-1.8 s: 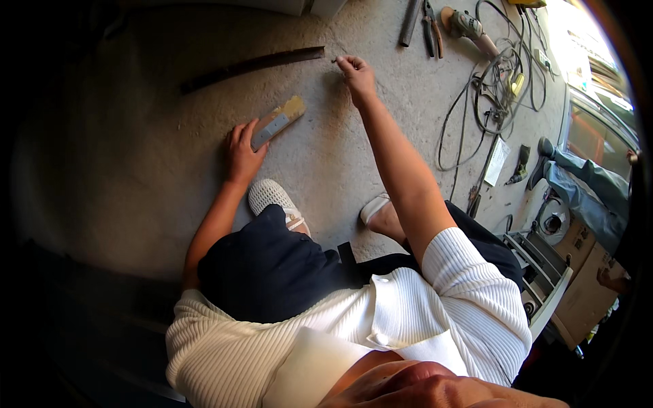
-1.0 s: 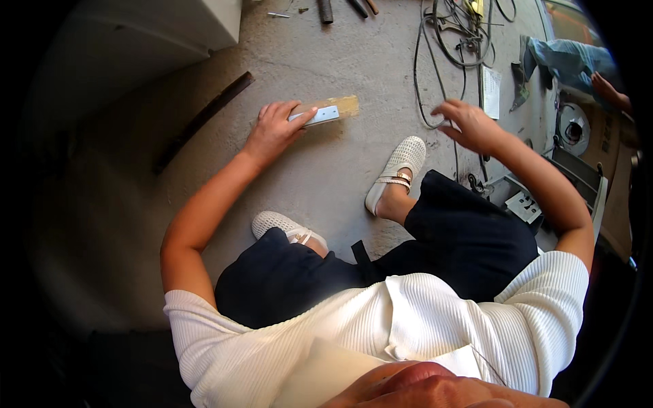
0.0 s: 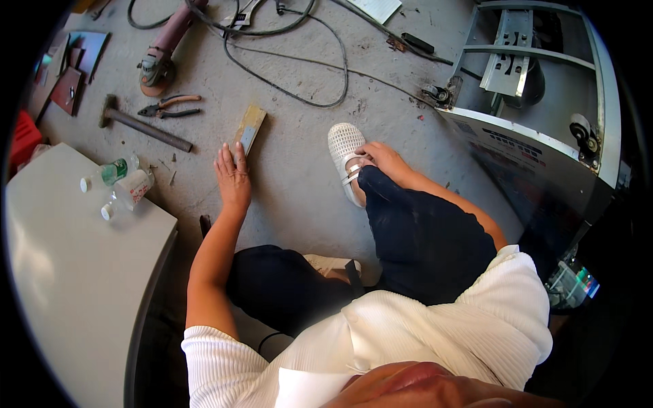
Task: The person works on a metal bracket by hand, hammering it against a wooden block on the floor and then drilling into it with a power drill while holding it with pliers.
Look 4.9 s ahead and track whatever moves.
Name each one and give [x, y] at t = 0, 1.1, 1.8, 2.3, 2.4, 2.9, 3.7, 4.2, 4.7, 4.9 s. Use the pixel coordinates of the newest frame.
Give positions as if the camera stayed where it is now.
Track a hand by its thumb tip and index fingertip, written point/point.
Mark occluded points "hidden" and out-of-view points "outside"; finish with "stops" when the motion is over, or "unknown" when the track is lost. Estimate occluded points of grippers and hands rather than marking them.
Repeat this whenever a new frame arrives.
wooden block with metal plate on top: [246, 137] [244, 143] [254, 148] stops
small rusty metal bracket: [396, 44] [396, 44] [391, 56] [346, 101] [345, 95] [343, 81] [339, 84] [336, 77] [336, 85] [323, 100]
left hand: [244, 167]/[238, 143] [234, 174]/[235, 146] [323, 108]/[318, 102] [328, 94]/[333, 97] [327, 90]/[332, 91] [311, 83]/[332, 80] [310, 88]/[326, 86] [305, 82]/[324, 78] [316, 88]/[331, 85] [308, 96]/[321, 97]
right hand: [365, 162]/[360, 153] [382, 47]/[401, 50] [381, 56]/[383, 62] [381, 47]/[385, 43] [381, 47]/[384, 43] [367, 47]/[369, 45] [399, 8]/[403, 9] [369, 21]/[372, 18] [407, 39]/[407, 28] [418, 48]/[417, 36]

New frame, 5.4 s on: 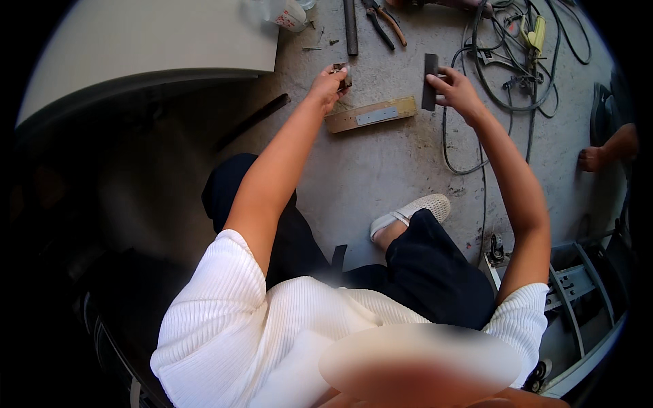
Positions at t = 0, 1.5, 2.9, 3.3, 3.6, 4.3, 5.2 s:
small rusty metal bracket: [343, 78] [332, 41] stops
short dark rectangular bar: [430, 82] [367, 47] stops
left hand: [346, 69]/[345, 67] [348, 121]/[377, 100] [388, 89]/[388, 82] [383, 89]/[390, 83] [378, 92]/[380, 84] [388, 333]/[400, 320] [360, 336]/[364, 319]
right hand: [429, 76]/[431, 71] [422, 178]/[424, 171] outside outside [350, 386]/[371, 394] [375, 369]/[388, 368] outside

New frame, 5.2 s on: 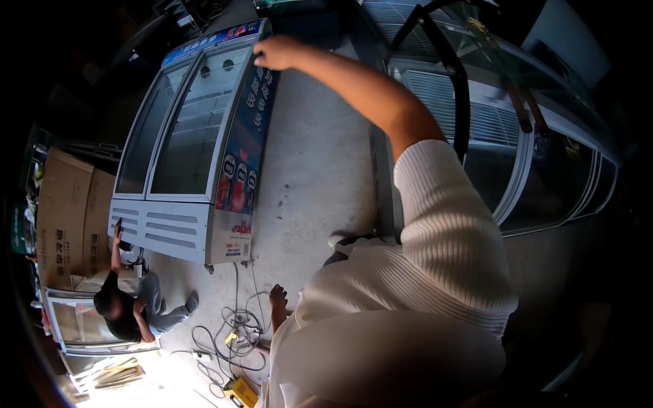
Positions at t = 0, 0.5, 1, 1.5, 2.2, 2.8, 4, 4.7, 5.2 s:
twist drill bit: hidden hidden hidden [220, 193] hidden hidden [265, 290] [239, 333] [232, 318]
left hand: [285, 292]/[286, 291] [298, 308]/[300, 309] [305, 296]/[307, 296] [331, 331]/[333, 331] [331, 325]/[327, 325] [346, 301]/[346, 301] [308, 310]/[310, 306] [298, 321]/[298, 322] [292, 320]/[292, 321]
right hand: [258, 67]/[259, 57] [467, 28]/[472, 30] outside [204, 190]/[189, 187] [182, 248]/[178, 250] [279, 271]/[278, 271] [267, 299]/[272, 301] [236, 332]/[240, 334] [234, 315]/[233, 314]

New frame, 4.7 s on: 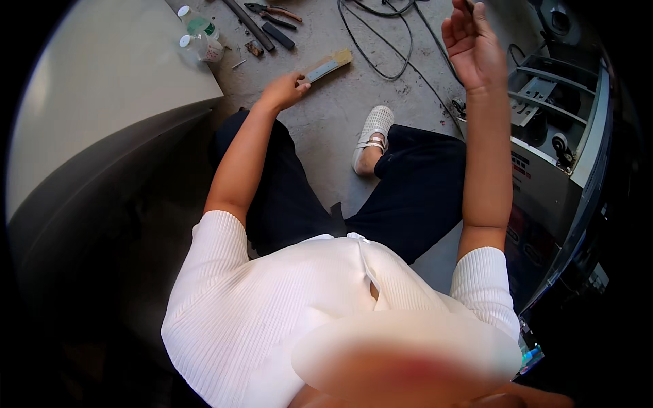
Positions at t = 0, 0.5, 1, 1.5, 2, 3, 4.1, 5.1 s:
twist drill bit: [468, 6] [477, 26] [526, 84] [513, 95] [499, 86] [461, 65] [322, 32] [285, 8]
left hand: [307, 87]/[301, 79] [312, 66]/[309, 62] [305, 68]/[295, 59] [314, 70]/[305, 61] [315, 71]/[306, 61] [425, 59]/[430, 61] [332, 36]/[335, 35] [291, 21]/[290, 18]
right hand: [480, 9]/[465, 5] [479, 39]/[479, 37] [519, 104]/[518, 99] [509, 115]/[507, 113] [497, 106]/[495, 102] [465, 81]/[459, 77] [359, 63]/[370, 50] [423, 37]/[426, 35]

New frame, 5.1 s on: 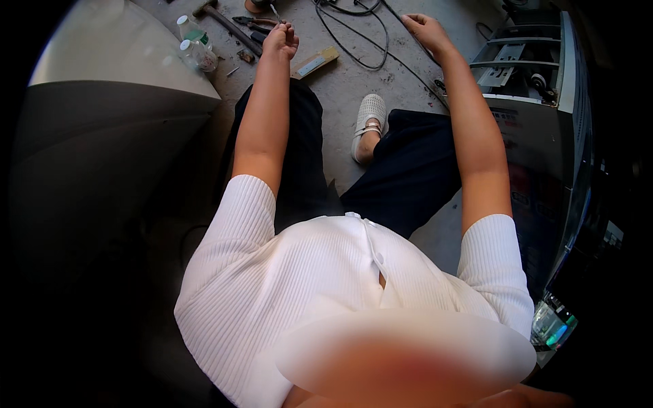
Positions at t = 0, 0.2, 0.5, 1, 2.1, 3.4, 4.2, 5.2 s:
twist drill bit: [276, 13] [275, 17] [280, 13] [310, 13] [337, 29] [321, 26] [388, 16] [406, 36]
green and black cordless drill: hidden hidden hidden hidden outside outside [401, 57] [400, 51]
left hand: [282, 24]/[281, 21] [280, 26]/[280, 24] [286, 24]/[286, 23] [314, 21]/[311, 21] [340, 38]/[338, 37] [330, 33]/[329, 34] [395, 21]/[397, 24] [417, 67]/[412, 47]
right hand: [398, 18]/[400, 18] [406, 13]/[410, 15] [421, 6]/[424, 10] [432, 19]/[432, 23] outside outside [389, 77]/[404, 71] [386, 82]/[396, 66]

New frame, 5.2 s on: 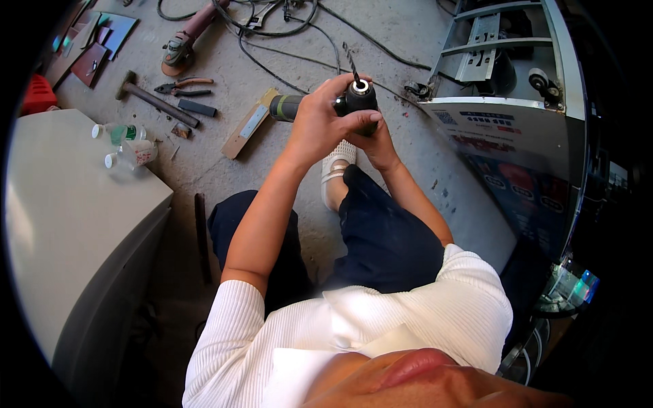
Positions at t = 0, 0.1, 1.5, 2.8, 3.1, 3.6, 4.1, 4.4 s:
twist drill bit: [351, 63] [345, 64] [367, 114] [382, 100] [401, 92] [398, 96] [393, 104] [383, 112]
green and black cordless drill: [342, 106] [340, 107] [350, 122] [352, 120] [352, 113] [355, 115] [357, 118] [355, 124]
left hand: [373, 115]/[362, 83] [371, 116]/[360, 86] [375, 138]/[372, 68] [376, 134]/[373, 75] [374, 134]/[370, 75] [359, 126]/[356, 66] [360, 132]/[362, 71] [376, 146]/[383, 84]
right hand: [340, 134]/[349, 105] [340, 131]/[351, 102] [334, 139]/[341, 109] [339, 135]/[343, 107] [352, 122]/[349, 101] [342, 130]/[345, 110] [342, 137]/[344, 111] [341, 145]/[341, 118]

